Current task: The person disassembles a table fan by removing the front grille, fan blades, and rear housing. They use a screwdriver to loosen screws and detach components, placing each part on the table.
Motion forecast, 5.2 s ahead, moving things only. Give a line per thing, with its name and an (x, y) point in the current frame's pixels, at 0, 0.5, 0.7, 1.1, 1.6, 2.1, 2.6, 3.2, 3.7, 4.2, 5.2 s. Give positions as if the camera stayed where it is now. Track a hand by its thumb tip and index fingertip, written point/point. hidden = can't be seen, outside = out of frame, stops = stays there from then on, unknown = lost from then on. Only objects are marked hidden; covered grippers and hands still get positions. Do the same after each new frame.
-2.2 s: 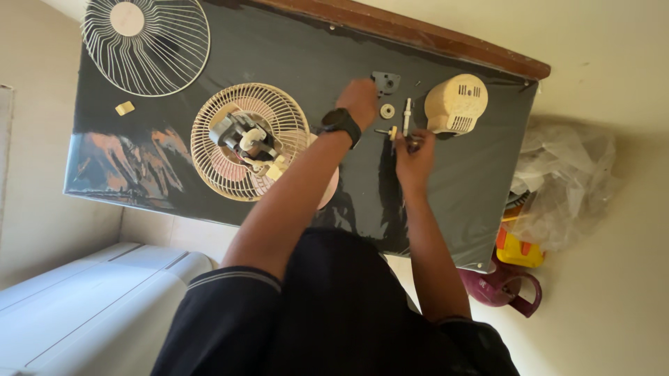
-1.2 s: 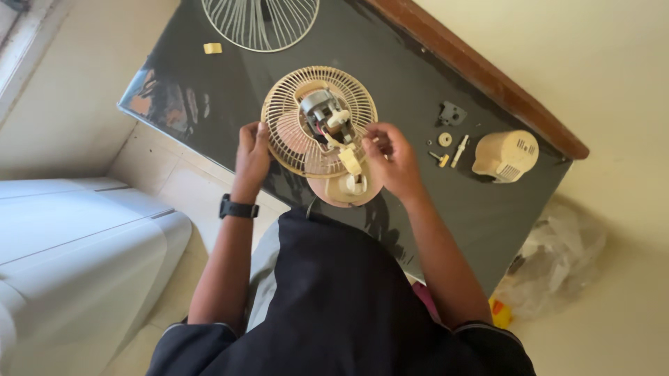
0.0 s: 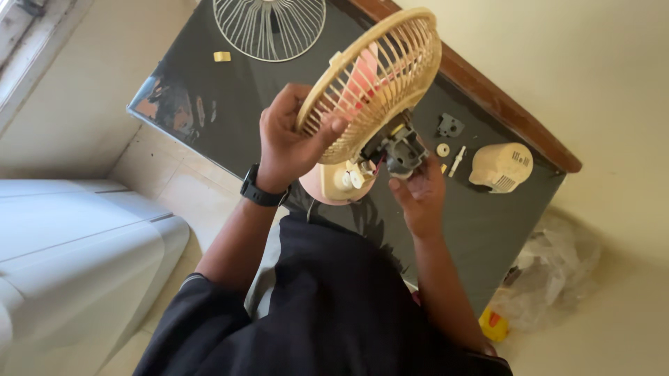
table fan with exposed motor: (374, 104) (370, 111) (363, 108) (355, 103) (353, 117) (350, 132) (354, 133) (354, 133) (356, 134) (350, 130) (348, 127)
purple-handled screwdriver: hidden hidden hidden hidden hidden hidden (424, 211) (438, 201) (416, 193) (378, 198) (366, 194)
left hand: (341, 117)/(324, 101) (324, 134)/(307, 112) (309, 117)/(296, 102) (298, 88)/(292, 82) (309, 77)/(316, 83) (302, 97)/(309, 107) (299, 104)/(294, 103) (316, 126)/(311, 120) (357, 146)/(361, 132) stops
right hand: (394, 181)/(416, 143) (385, 191)/(413, 158) (381, 188)/(411, 159) (385, 171)/(401, 149) (388, 143)/(388, 134) (397, 162)/(406, 143) (415, 223)/(438, 214) (431, 199)/(441, 199) (422, 214)/(419, 201) (376, 205)/(383, 198) (360, 199)/(370, 195)

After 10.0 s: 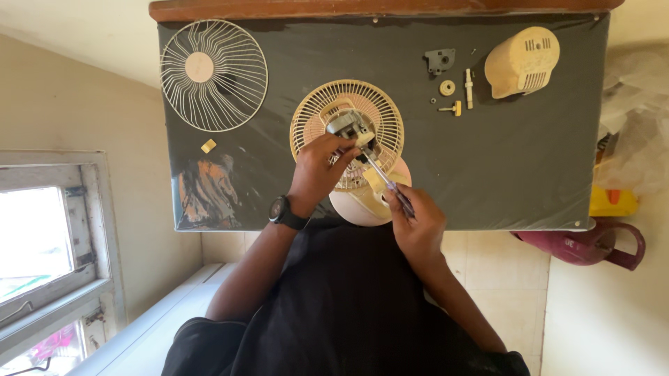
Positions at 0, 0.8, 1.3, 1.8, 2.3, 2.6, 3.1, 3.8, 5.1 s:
purple-handled screwdriver: (391, 185) (391, 182) (388, 182) (393, 186) (393, 186) (391, 182) (393, 182) (418, 173) (384, 144)
right hand: (388, 195)/(397, 186) (393, 189)/(398, 193) (393, 191)/(403, 181) (392, 191)/(404, 183) (388, 192)/(405, 181) (395, 190)/(416, 171) (395, 187)/(417, 166) (406, 179)/(413, 169) (369, 154)/(369, 156)

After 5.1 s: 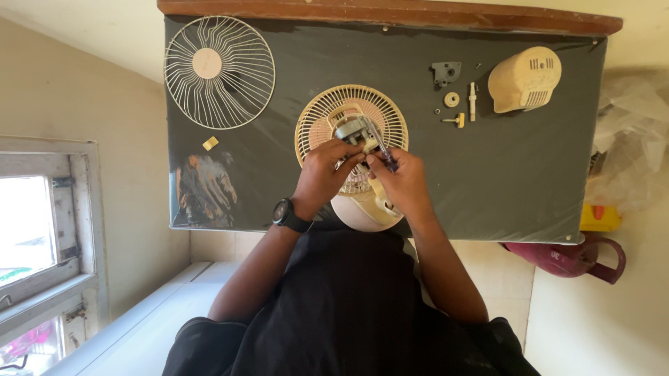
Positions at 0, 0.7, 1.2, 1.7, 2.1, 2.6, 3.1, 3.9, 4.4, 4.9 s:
purple-handled screwdriver: (384, 149) (382, 152) (369, 162) (368, 163) (366, 169) (364, 177) (362, 178) (374, 169) (377, 168) (379, 165)
right hand: (369, 158)/(368, 160) (366, 162)/(378, 155) (370, 167)/(375, 157) (369, 169)/(373, 157) (367, 176)/(374, 159) (367, 177)/(371, 162) (366, 176)/(373, 166) (372, 171)/(379, 159) stops

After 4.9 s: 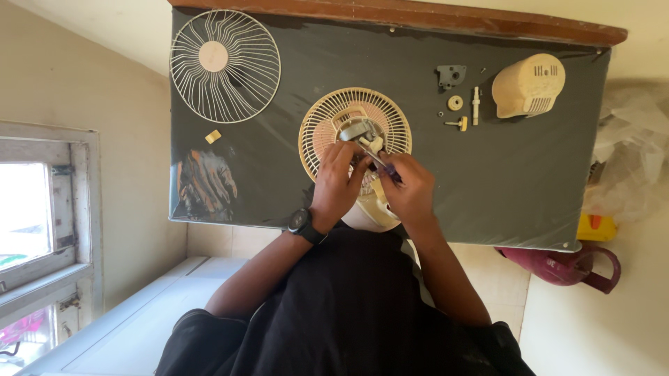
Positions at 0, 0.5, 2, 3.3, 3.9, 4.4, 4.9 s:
table fan with exposed motor: (355, 134) (355, 132) (329, 121) (382, 111) (382, 111) (332, 134) (336, 137)
purple-handled screwdriver: (382, 163) (381, 159) (382, 159) (412, 72) (411, 133) (383, 157) (382, 153)
round cream crank gear: (374, 144) (375, 143) (366, 148) (393, 73) (383, 54) stops
left hand: (368, 158)/(362, 152) (367, 157)/(362, 152) (362, 156)/(359, 152) (386, 75)/(384, 71) (344, 48)/(339, 36) (312, 162)/(296, 155) (329, 158)/(302, 150)
right hand: (378, 166)/(383, 153) (377, 164)/(382, 153) (370, 163)/(377, 156) (401, 85)/(407, 82) (397, 149)/(396, 141) (368, 173)/(366, 163) (363, 167)/(365, 160)

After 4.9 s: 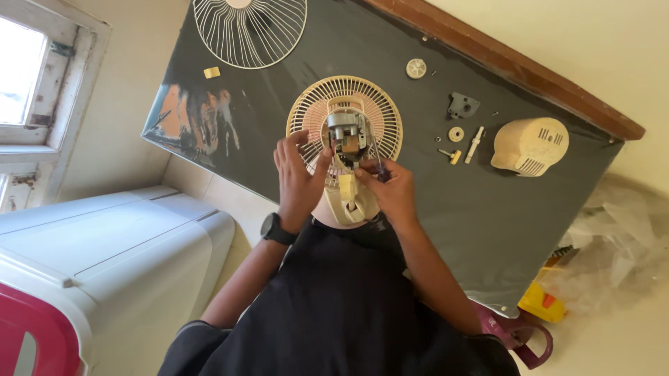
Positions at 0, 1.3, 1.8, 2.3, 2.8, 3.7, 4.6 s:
table fan with exposed motor: (345, 138) (295, 120) (288, 125) (285, 131) (278, 130) (273, 118) (271, 109)
purple-handled screwdriver: (379, 165) (375, 175) (362, 180) (356, 183) (352, 179) (353, 171) (373, 188)
left hand: (329, 151)/(306, 132) (321, 164)/(323, 154) (309, 168)/(306, 150) (300, 149)/(270, 116) (292, 144)/(267, 122) (334, 178)/(298, 126) (331, 194)/(331, 173)
right hand: (357, 171)/(361, 165) (356, 177)/(356, 170) (341, 191)/(351, 182) (335, 205)/(348, 184) (331, 201)/(341, 191) (333, 186)/(340, 187) (339, 194)/(353, 187)

